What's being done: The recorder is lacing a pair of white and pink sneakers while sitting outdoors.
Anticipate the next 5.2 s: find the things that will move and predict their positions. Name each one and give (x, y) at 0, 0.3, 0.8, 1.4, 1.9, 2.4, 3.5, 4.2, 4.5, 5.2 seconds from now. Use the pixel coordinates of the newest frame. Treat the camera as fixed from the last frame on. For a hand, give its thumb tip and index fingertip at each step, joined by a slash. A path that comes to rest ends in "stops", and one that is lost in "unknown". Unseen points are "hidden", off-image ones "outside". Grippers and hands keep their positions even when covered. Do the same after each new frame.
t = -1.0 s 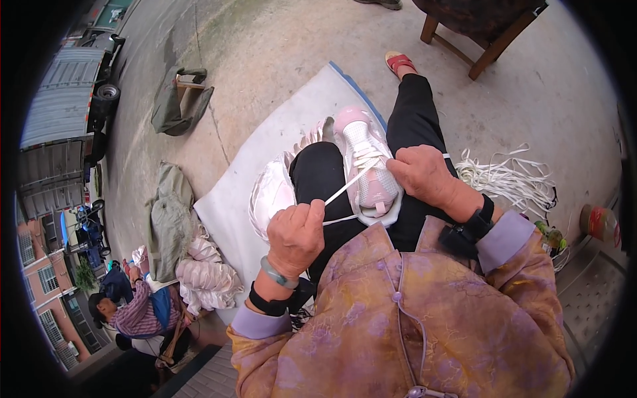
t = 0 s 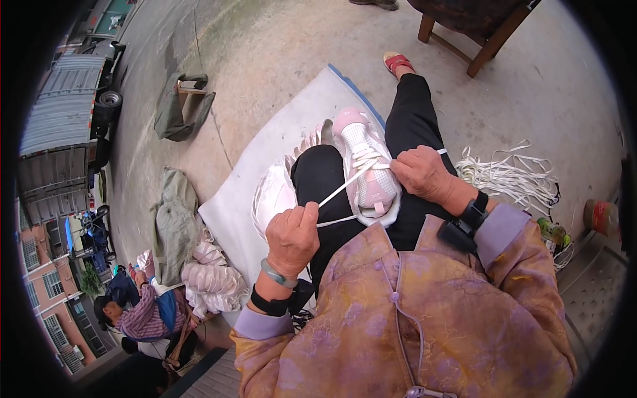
white shoelace: (362, 171) (363, 171) (362, 170) (361, 170) (360, 168) (363, 177) (360, 174) (362, 175) (358, 170) (385, 202)
left hand: (309, 216)/(314, 205) (308, 216)/(314, 206) (307, 215)/(312, 204) (305, 215)/(310, 205) (306, 214)/(310, 204) (317, 220)/(318, 220) (317, 218)/(318, 220) (318, 218)/(319, 220) (310, 213)/(306, 221) (390, 252)/(382, 251)
right hand: (397, 172)/(402, 173) (396, 173)/(400, 172) (396, 171)/(399, 171) (396, 170)/(400, 170) (395, 167)/(398, 167) (394, 175)/(399, 174) (394, 171)/(399, 170) (396, 169)/(400, 169) (393, 169)/(394, 166) (373, 170)/(372, 163)

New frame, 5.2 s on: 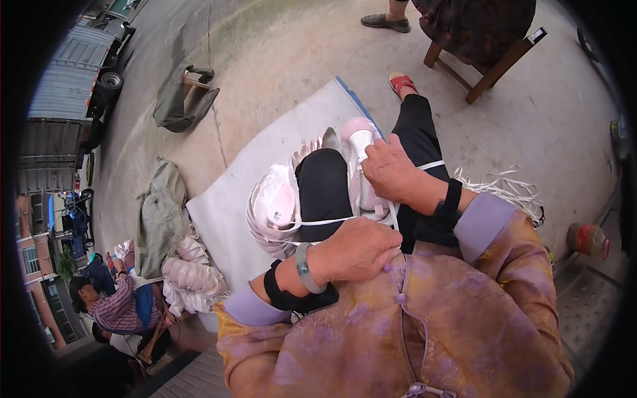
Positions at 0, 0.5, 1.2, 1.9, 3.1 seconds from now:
white shoelace: (388, 206) (377, 193) (372, 170) (368, 174) (365, 175)
left hand: (394, 251)/(386, 249) (383, 250)/(377, 248) (290, 225)/(287, 226) (347, 193)/(348, 188) (317, 210)/(318, 209)
right hand: (377, 177)/(376, 171) (346, 161)/(344, 162) (495, 159)/(499, 161) (404, 180)/(401, 177) (398, 199)/(407, 193)

